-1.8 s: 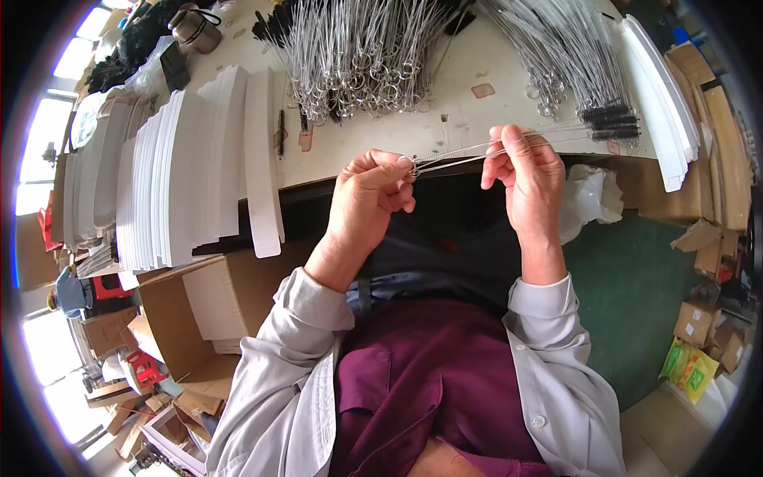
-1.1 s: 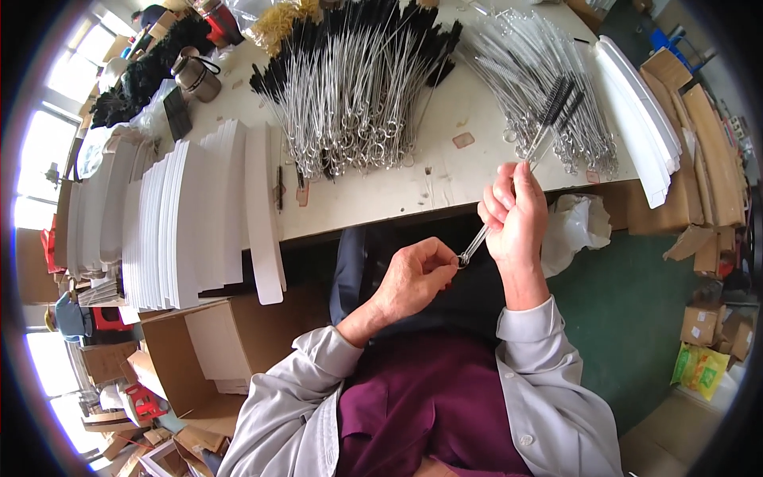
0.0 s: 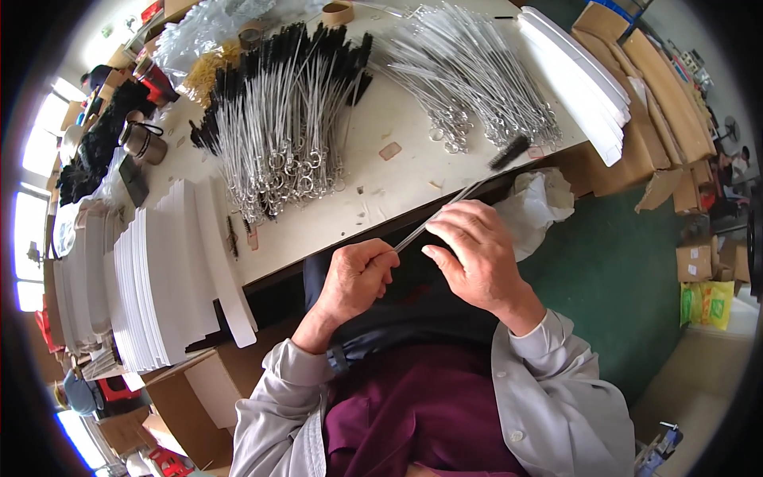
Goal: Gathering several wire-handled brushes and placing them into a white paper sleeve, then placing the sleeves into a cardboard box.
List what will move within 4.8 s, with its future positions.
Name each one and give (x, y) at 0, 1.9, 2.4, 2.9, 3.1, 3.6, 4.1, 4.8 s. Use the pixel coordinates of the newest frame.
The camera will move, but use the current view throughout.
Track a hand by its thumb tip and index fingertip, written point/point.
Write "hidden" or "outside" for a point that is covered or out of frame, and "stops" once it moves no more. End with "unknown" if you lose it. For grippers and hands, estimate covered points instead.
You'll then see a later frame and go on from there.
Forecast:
bunch of black-bristled wire brushes: (455, 200) (503, 150) (480, 124) (464, 114) (464, 115) (464, 112) (439, 100) (378, 200)
bunch of white-bristled wire brushes: hidden (421, 84) (422, 79) (382, 30) (363, 19) outside (363, 107) (376, 224)
left hand: (391, 256)/(395, 266) (441, 104)/(429, 104) (440, 103)/(436, 104) outside/(375, 2) outside outside outside/(286, 5) (298, 140)/(303, 148)
right hand: (429, 247)/(436, 224) (500, 155)/(479, 163) (476, 115)/(457, 124) (463, 99)/(443, 105) (462, 99)/(448, 106) (465, 97)/(447, 104) (437, 102)/(416, 122) (393, 219)/(380, 240)

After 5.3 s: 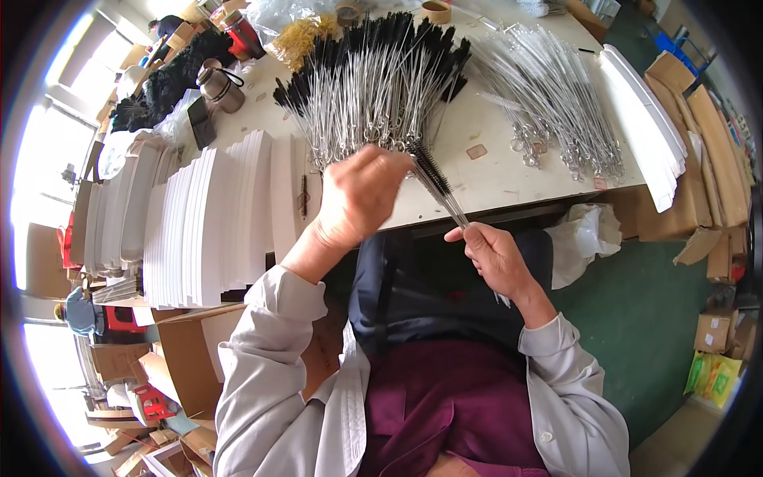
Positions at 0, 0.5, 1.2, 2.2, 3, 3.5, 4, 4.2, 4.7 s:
bunch of black-bristled wire brushes: (457, 215) (476, 227) (448, 249) (423, 283) (437, 261) (451, 265) (464, 268) (468, 270) (453, 277)
bunch of white-bristled wire brushes: (453, 219) (473, 230) (445, 252) (422, 287) (436, 265) (448, 266) (460, 267) (462, 270) (448, 277)
white paper sleeve: (284, 200) (284, 200) (277, 213) (282, 206) (328, 223) (375, 245) (428, 288) stops
left hand: (399, 168)/(403, 162) (315, 233)/(280, 227) (285, 230)/(307, 214) (320, 209)/(336, 190) (353, 216)/(375, 212) (433, 316)/(432, 294) (424, 305)/(419, 273) (426, 308)/(418, 281) (427, 308)/(417, 280)
right hand: (466, 228)/(450, 243) (480, 232)/(469, 253) (456, 256)/(452, 276) (439, 292)/(443, 315) (440, 274)/(447, 273) (448, 249)/(466, 258) (474, 246)/(472, 255) (483, 250)/(474, 252) (460, 268)/(459, 261)

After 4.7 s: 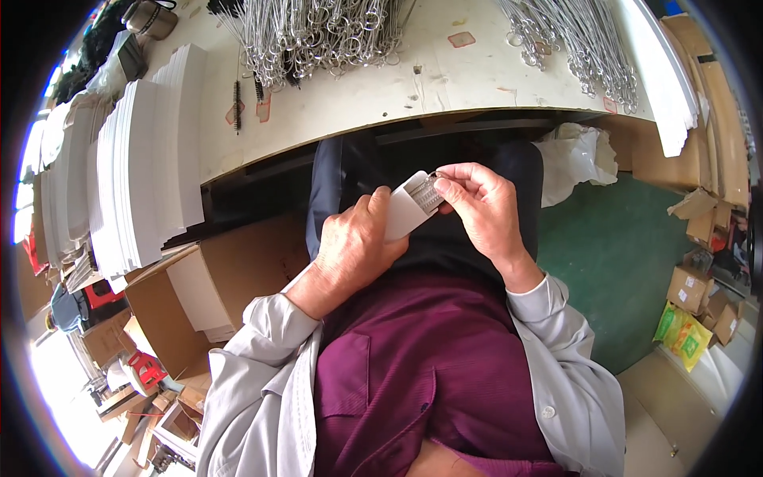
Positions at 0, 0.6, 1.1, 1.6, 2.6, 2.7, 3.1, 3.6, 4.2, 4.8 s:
white paper sleeve: (399, 215) (404, 216) (406, 219) (403, 217) (411, 218) (410, 218) (408, 219) (413, 218) (406, 212) (345, 243)
left hand: (397, 230)/(385, 196) (403, 233)/(391, 200) (409, 233)/(395, 205) (411, 233)/(395, 195) (420, 229)/(417, 186) (420, 231)/(417, 186) (415, 224)/(405, 185) (421, 232)/(408, 191) (415, 222)/(402, 182) (359, 234)/(350, 215)
right hand: (438, 182)/(437, 173) (453, 171)/(455, 169) (433, 188)/(440, 178) (422, 204)/(418, 190) (435, 202)/(433, 185) (433, 203)/(431, 191) (419, 202)/(421, 195) (430, 196)/(431, 204) (413, 213)/(415, 182) (418, 166)/(413, 143)

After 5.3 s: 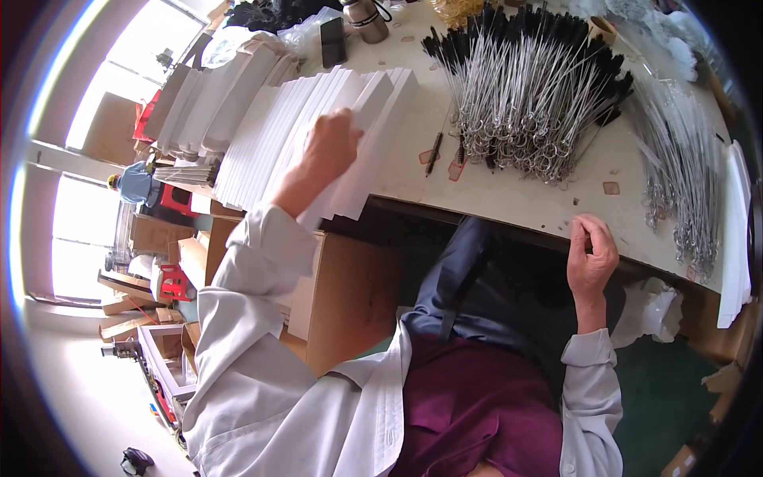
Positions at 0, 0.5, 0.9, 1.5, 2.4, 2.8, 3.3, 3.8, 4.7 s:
white paper sleeve: (343, 145) (318, 115) hidden hidden hidden hidden hidden hidden hidden
white paper sleeve: hidden hidden hidden (732, 232) (729, 231) (731, 241) (643, 207) (549, 241) (513, 257)
left hand: (359, 133)/(349, 124) (345, 119)/(330, 99) (422, 160)/(419, 138) (425, 157)/(421, 140) (429, 160)/(423, 143) (431, 160)/(425, 142) (566, 266)/(598, 225) (555, 266)/(588, 230) (528, 284)/(559, 249)
right hand: (579, 221)/(579, 217) (577, 223)/(578, 222) (648, 251)/(652, 247) (720, 295)/(738, 283) (723, 301)/(736, 287) (728, 306)/(739, 296) (664, 302)/(689, 270) (611, 291)/(632, 263) (596, 286)/(581, 291)

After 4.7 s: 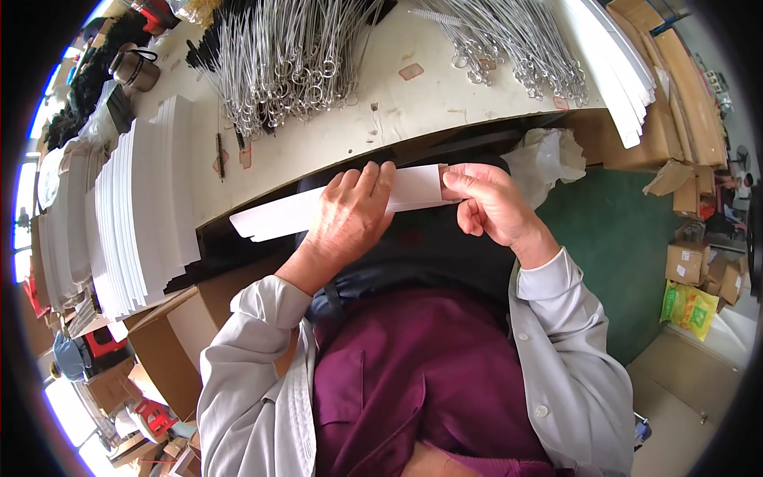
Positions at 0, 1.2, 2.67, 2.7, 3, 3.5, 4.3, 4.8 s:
white paper sleeve: (348, 199) (355, 220) (356, 127) (356, 128) (355, 138) (364, 147) (357, 212) (372, 213)
left hand: (383, 213)/(389, 163) (401, 227)/(403, 189) (360, 150)/(341, 110) (361, 149)/(341, 110) (363, 152)/(340, 115) (331, 180)/(320, 139) (368, 233)/(355, 182) (384, 241)/(361, 196)
right hand: (448, 174)/(438, 187) (416, 225)/(411, 183) (408, 129)/(388, 95) (408, 129)/(388, 95) (409, 136)/(387, 101) (401, 156)/(388, 108) (404, 191)/(381, 168) (403, 206)/(410, 182)

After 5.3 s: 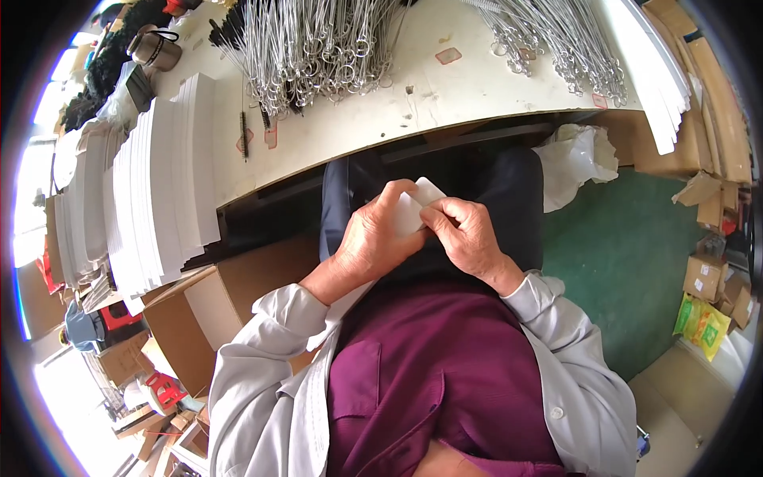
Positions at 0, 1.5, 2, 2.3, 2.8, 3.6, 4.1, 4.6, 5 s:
white paper sleeve: (407, 213) (417, 229) (416, 230) (418, 231) (415, 232) (412, 234) (407, 230) (408, 217) (332, 177)
left hand: (424, 229)/(414, 187) (429, 239)/(407, 208) (427, 238)/(408, 206) (429, 239)/(410, 207) (426, 241)/(408, 209) (424, 240)/(404, 209) (417, 236)/(399, 204) (415, 230)/(397, 198) (341, 218)/(311, 186)
right hand: (423, 212)/(422, 217) (428, 208)/(428, 216) (424, 209)/(426, 216) (425, 210)/(427, 217) (422, 214)/(427, 217) (414, 218)/(419, 219) (410, 235)/(408, 203) (425, 206)/(419, 183) (452, 121)/(455, 104)

